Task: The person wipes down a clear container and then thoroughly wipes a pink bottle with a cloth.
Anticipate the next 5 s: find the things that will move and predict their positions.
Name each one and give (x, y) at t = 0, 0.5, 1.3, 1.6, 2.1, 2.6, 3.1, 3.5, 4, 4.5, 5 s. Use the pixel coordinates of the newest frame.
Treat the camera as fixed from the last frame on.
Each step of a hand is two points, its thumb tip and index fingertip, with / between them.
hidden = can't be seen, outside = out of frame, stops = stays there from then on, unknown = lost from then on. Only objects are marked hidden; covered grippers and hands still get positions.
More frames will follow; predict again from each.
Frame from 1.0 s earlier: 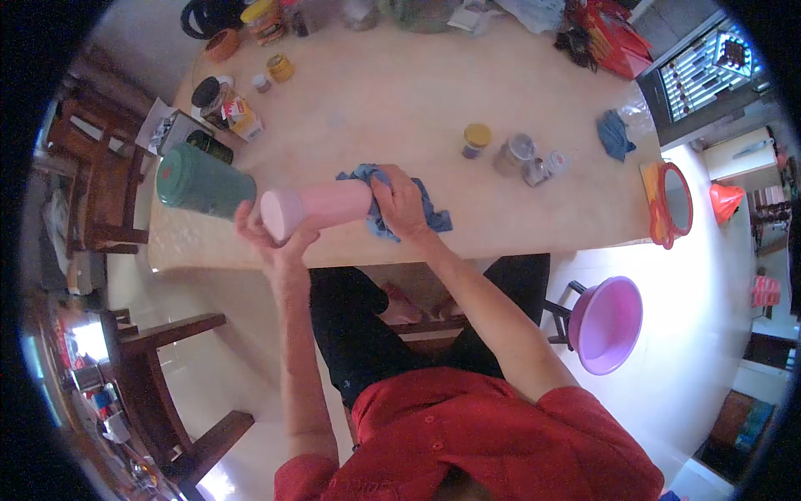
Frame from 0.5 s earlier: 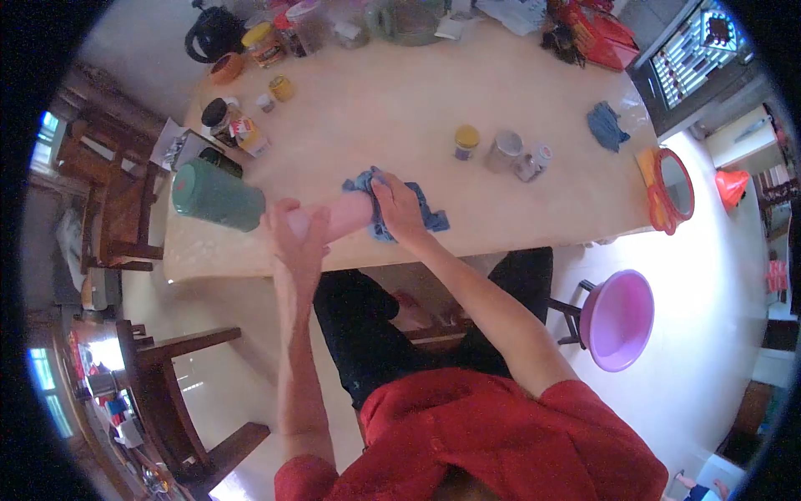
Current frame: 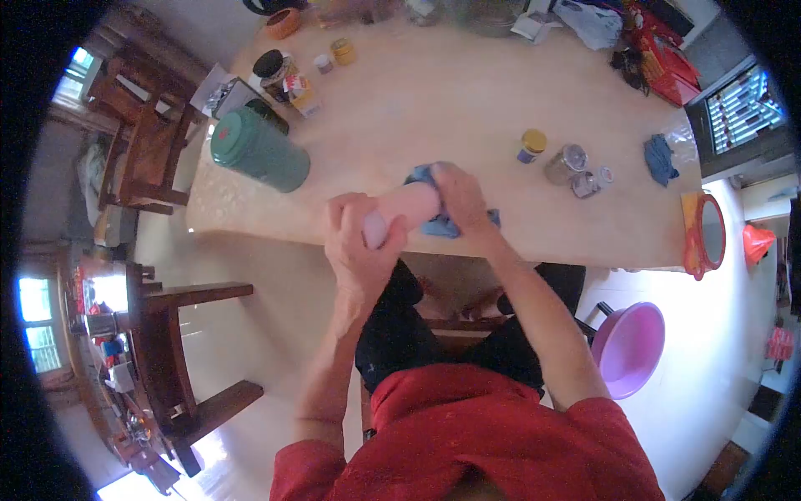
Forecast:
pink bottle: (403, 209) (394, 216) (404, 203) (402, 206) (408, 201) (420, 206) (408, 220) (418, 218) (420, 194) (434, 191) (449, 188)
blue cloth: (442, 210) (442, 207) (460, 196) (427, 207) (448, 213) (461, 206) (435, 206) (454, 215) (463, 209) (436, 186) (479, 197)
left hand: (395, 218)/(374, 202) (384, 226)/(355, 210) (426, 209)/(378, 162) (428, 219)/(386, 170) (413, 210)/(387, 170) (434, 211)/(406, 163) (425, 232)/(400, 194) (421, 229)/(403, 181) (446, 199)/(390, 157) (471, 212)/(438, 170) (475, 209)/(432, 165)
right hand: (430, 183)/(427, 176) (436, 175)/(443, 174) (465, 156)/(453, 144) (408, 177)/(400, 170) (442, 186)/(449, 186) (455, 186)/(463, 170) (433, 191)/(428, 187) (451, 185)/(452, 185) (470, 171)/(463, 181) (434, 216)/(424, 181) (461, 148)/(453, 160)

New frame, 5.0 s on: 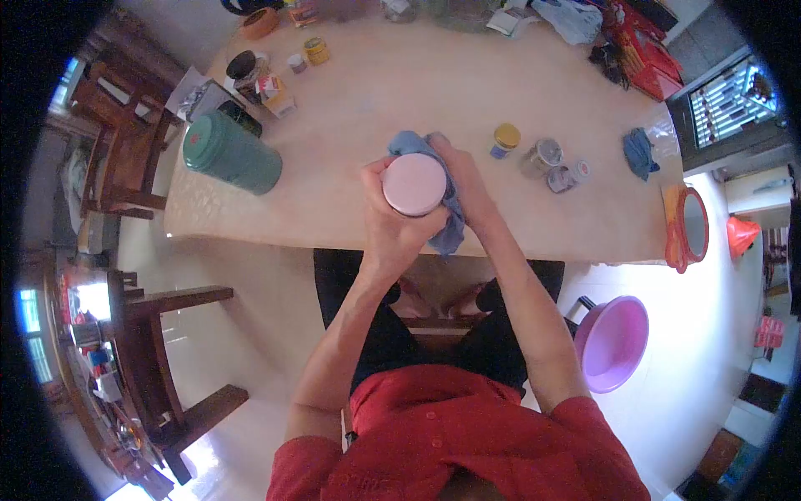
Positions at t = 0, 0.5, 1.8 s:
pink bottle: (414, 185) (367, 203) (318, 195)
blue cloth: (446, 194) (411, 216) (359, 204)
left hand: (441, 207)/(397, 163) (382, 227)/(331, 176) (322, 182)/(282, 173)
right hand: (426, 145)/(419, 157) (408, 197)/(409, 188) (355, 195)/(361, 182)

